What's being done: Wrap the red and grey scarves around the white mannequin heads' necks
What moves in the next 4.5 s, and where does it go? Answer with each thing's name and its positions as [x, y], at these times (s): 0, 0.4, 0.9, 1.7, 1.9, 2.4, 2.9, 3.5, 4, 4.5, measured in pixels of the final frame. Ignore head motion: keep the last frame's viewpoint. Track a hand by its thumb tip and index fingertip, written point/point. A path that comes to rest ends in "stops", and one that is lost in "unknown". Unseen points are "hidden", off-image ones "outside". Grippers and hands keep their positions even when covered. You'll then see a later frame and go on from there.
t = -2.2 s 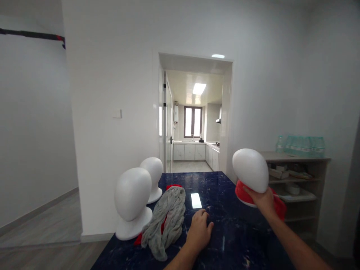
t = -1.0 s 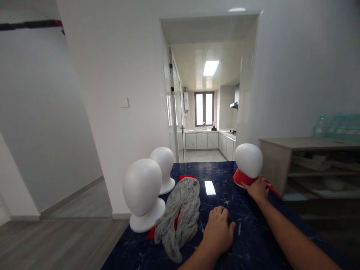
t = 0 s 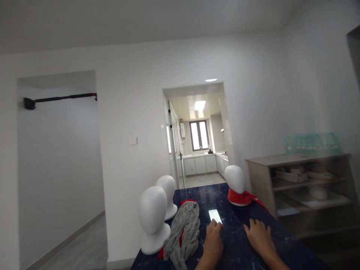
white mannequin head: [154, 218] [154, 218] [154, 218] [170, 206] [175, 203] [214, 208] stops
grey scarf: [184, 232] [184, 232] [184, 232] [184, 232] [184, 232] [184, 232] [184, 232] [187, 225] [180, 229] hidden
left hand: [216, 239]/[225, 232] [221, 241]/[227, 230] [141, 246]/[131, 236] unknown

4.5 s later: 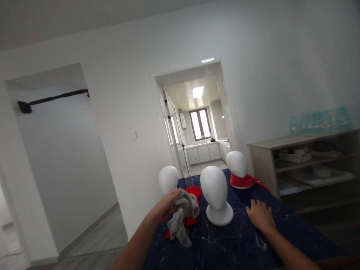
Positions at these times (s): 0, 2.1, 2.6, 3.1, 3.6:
grey scarf: hidden [199, 239] [198, 241] [193, 239] [193, 220]
right hand: [249, 206]/[252, 204] [237, 248]/[237, 251] outside [220, 244]/[222, 250] outside/[194, 240]

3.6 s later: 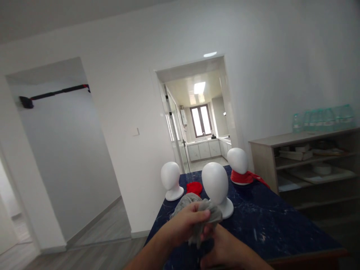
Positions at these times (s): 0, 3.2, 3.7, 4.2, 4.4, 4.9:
grey scarf: [198, 212] [229, 211] [226, 213] [227, 213] [227, 213] [224, 217]
left hand: [211, 214]/[213, 225] [232, 212]/[231, 207] [230, 211]/[232, 208] [229, 212]/[229, 209] [225, 209]/[225, 207] [220, 213]/[222, 207]
right hand: [204, 268]/[196, 232] [226, 199]/[230, 199] [232, 216]/[228, 210] [230, 214]/[230, 217] [234, 211]/[235, 215] [237, 206]/[235, 206]

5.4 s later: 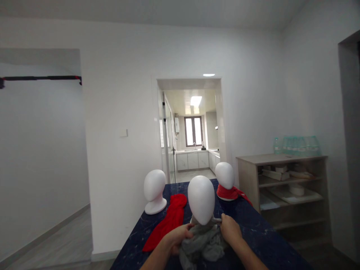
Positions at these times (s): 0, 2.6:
left hand: [196, 240]/[197, 225] outside/[173, 247]

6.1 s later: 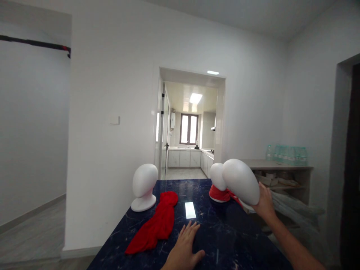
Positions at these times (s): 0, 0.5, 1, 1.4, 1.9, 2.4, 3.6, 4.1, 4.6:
white mannequin head: [241, 184] [235, 198] stops
grey scarf: [276, 205] [233, 217] stops
left hand: [200, 257]/[200, 226] [200, 257]/[199, 227] [194, 251]/[197, 233] [185, 252]/[190, 242] [184, 250]/[188, 239] [196, 267]/[189, 241] [173, 241]/[173, 230] [151, 213]/[145, 211] [145, 200]/[133, 197]
right hand: [250, 198]/[254, 183] [232, 210]/[235, 203] unknown

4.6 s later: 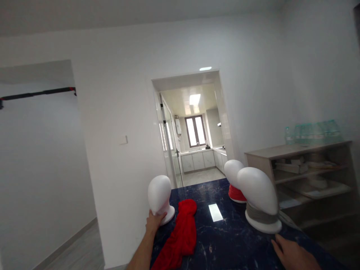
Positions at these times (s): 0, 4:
white mannequin head: [160, 199] [211, 224]
red scarf: [180, 236] outside
left hand: [164, 211]/[152, 210] outside
right hand: [275, 241]/[275, 248] outside/[271, 251]

